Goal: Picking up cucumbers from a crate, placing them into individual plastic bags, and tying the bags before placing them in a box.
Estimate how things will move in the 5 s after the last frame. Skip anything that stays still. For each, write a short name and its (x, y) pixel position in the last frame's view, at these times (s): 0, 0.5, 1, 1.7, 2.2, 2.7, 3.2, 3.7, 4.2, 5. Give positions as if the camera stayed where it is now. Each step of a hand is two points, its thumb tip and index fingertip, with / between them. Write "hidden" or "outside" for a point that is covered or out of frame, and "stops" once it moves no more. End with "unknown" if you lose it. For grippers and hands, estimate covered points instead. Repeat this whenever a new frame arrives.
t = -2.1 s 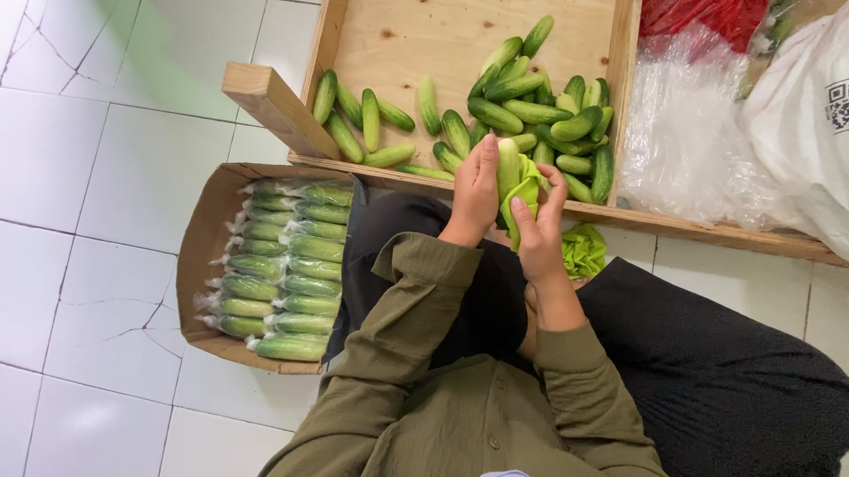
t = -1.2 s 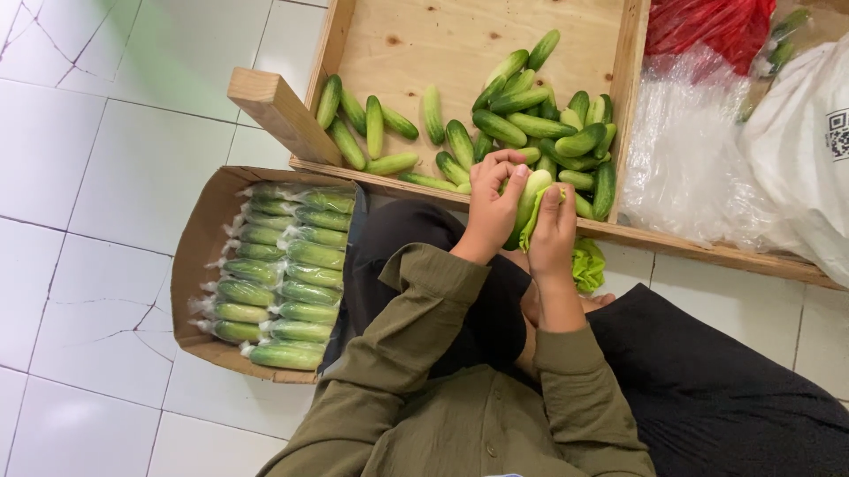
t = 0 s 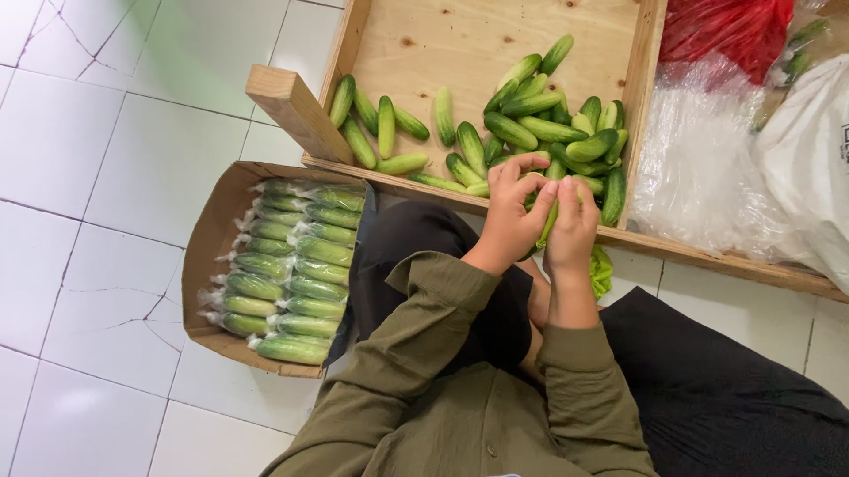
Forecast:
pale green cucumber: (545, 216) (546, 212) (508, 206) (502, 208) (528, 215) (529, 219) (513, 216) (506, 216) (522, 221) (534, 177)
lime green wiping cloth: (552, 223) (564, 203) (528, 205) (522, 210) (544, 202) (545, 207) (529, 206) (523, 215) (542, 220) (545, 164)
left hand: (554, 185)/(553, 193) (535, 174)/(551, 169) (497, 180)/(510, 179) (526, 177)/(502, 166) (527, 168)/(540, 178) (522, 172)/(538, 182) (506, 175)/(526, 182) (488, 177)/(520, 184) (530, 183)/(543, 184) (533, 127)/(562, 140)
right hand: (571, 177)/(554, 193) (562, 179)/(539, 189) (519, 193)/(501, 189) (522, 205)/(519, 183) (548, 204)/(538, 197) (541, 200)/(551, 190) (540, 208)/(529, 200) (522, 209)/(514, 202) (544, 211)/(534, 200) (533, 170)/(540, 147)

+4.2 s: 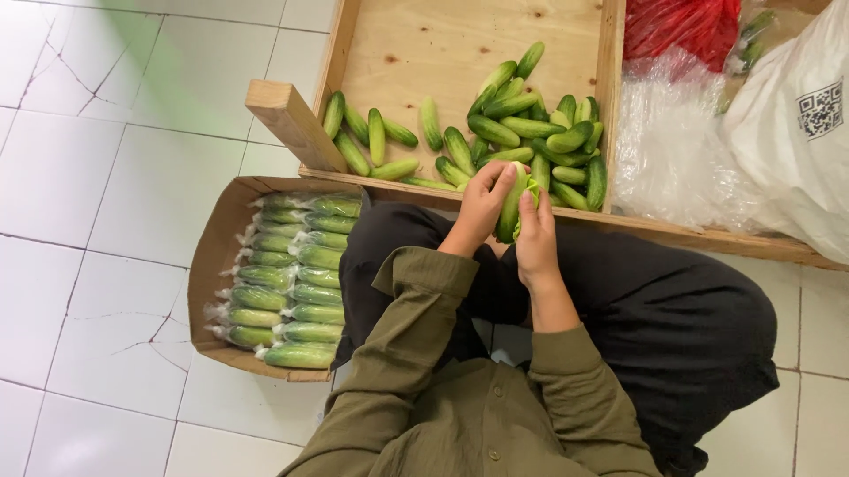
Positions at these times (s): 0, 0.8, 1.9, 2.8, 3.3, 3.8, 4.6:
pale green cucumber: (511, 201) (518, 162) (524, 132) (512, 137) (524, 126) stops
lime green wiping cloth: (529, 199) (528, 150) (534, 145) (528, 141) (538, 135) (541, 132) (536, 139)
left hand: (514, 164)/(527, 165) (513, 116)/(541, 127) (514, 96)/(529, 113) (501, 114)/(516, 111) (531, 102)/(518, 106) (527, 112)/(527, 102) (532, 101)/(530, 107)
right hand: (530, 189)/(520, 182) (517, 155)/(522, 135) (531, 141)/(530, 157) (519, 148)/(531, 111) (515, 148)/(538, 105) (525, 140)/(549, 100) (518, 149)/(541, 106)

